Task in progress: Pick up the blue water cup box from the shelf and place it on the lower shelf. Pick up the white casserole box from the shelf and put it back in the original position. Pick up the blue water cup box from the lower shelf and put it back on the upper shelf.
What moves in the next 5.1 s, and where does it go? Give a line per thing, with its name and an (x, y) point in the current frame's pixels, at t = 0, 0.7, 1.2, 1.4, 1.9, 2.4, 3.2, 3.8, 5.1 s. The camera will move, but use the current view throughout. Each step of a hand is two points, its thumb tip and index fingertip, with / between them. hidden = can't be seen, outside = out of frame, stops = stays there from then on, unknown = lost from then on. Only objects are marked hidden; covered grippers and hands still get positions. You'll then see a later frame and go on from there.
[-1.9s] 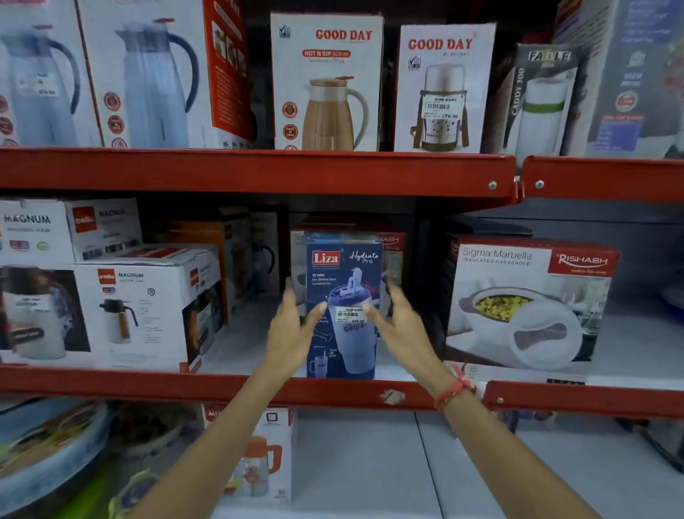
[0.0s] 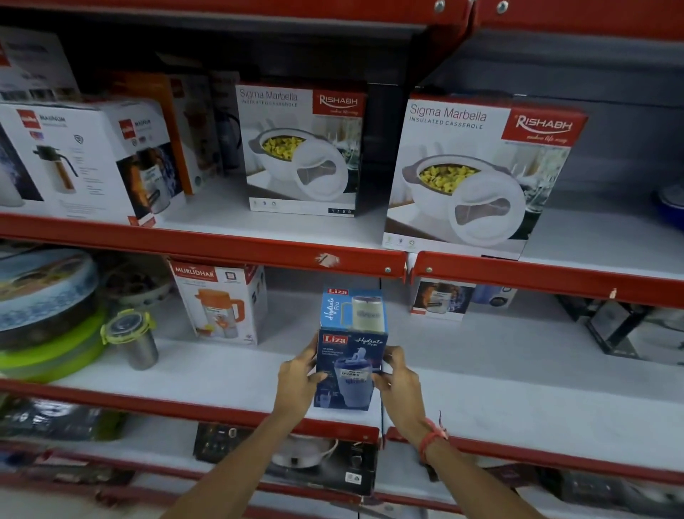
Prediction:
blue Liza water cup box: (351, 353) (345, 331) (345, 331) (345, 331) (345, 331) (345, 331) (345, 331) (345, 331) (421, 234)
white Rishabh casserole box: (480, 178) (480, 178) (452, 176) (398, 168) (286, 143) (269, 141) (286, 166) stops
left hand: (324, 372)/(318, 337) (357, 243)/(352, 228) (389, 195)/(383, 183) (338, 188)/(334, 172) (197, 176)/(196, 144) (168, 199)/(162, 158) (231, 190)/(224, 162) (268, 262)/(257, 233) (374, 189)/(393, 171)
right hand: (375, 374)/(381, 352) (483, 224)/(505, 200) (485, 196)/(516, 183) (443, 195)/(469, 169) (364, 188)/(388, 140) (359, 219)/(390, 157) (339, 209)/(363, 180) (350, 268)/(360, 254) (476, 220)/(473, 173)

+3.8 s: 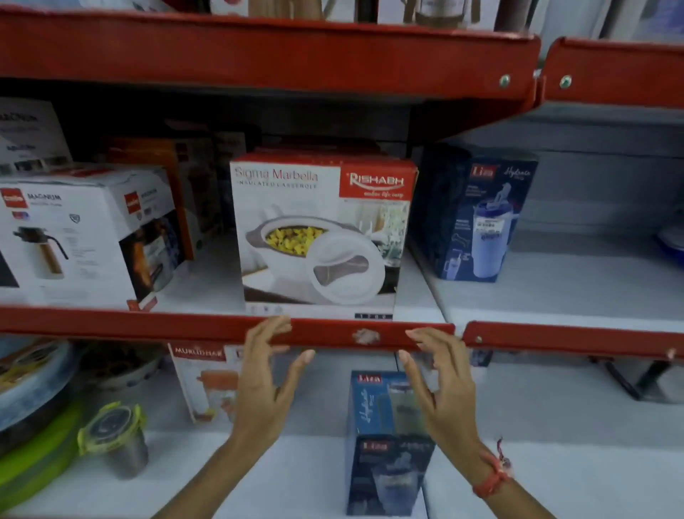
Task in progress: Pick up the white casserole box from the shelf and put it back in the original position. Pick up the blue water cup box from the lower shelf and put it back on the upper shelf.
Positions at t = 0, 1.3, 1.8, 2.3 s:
blue Liza water cup box: (387, 444) (549, 338) (585, 261) (535, 244)
left hand: (308, 351)/(289, 314) (495, 292)/(498, 262) (575, 224)/(528, 194) (510, 220)/(504, 213)
right hand: (407, 352)/(409, 330) (606, 317)/(582, 257) (630, 248)/(620, 198) (568, 234)/(566, 202)

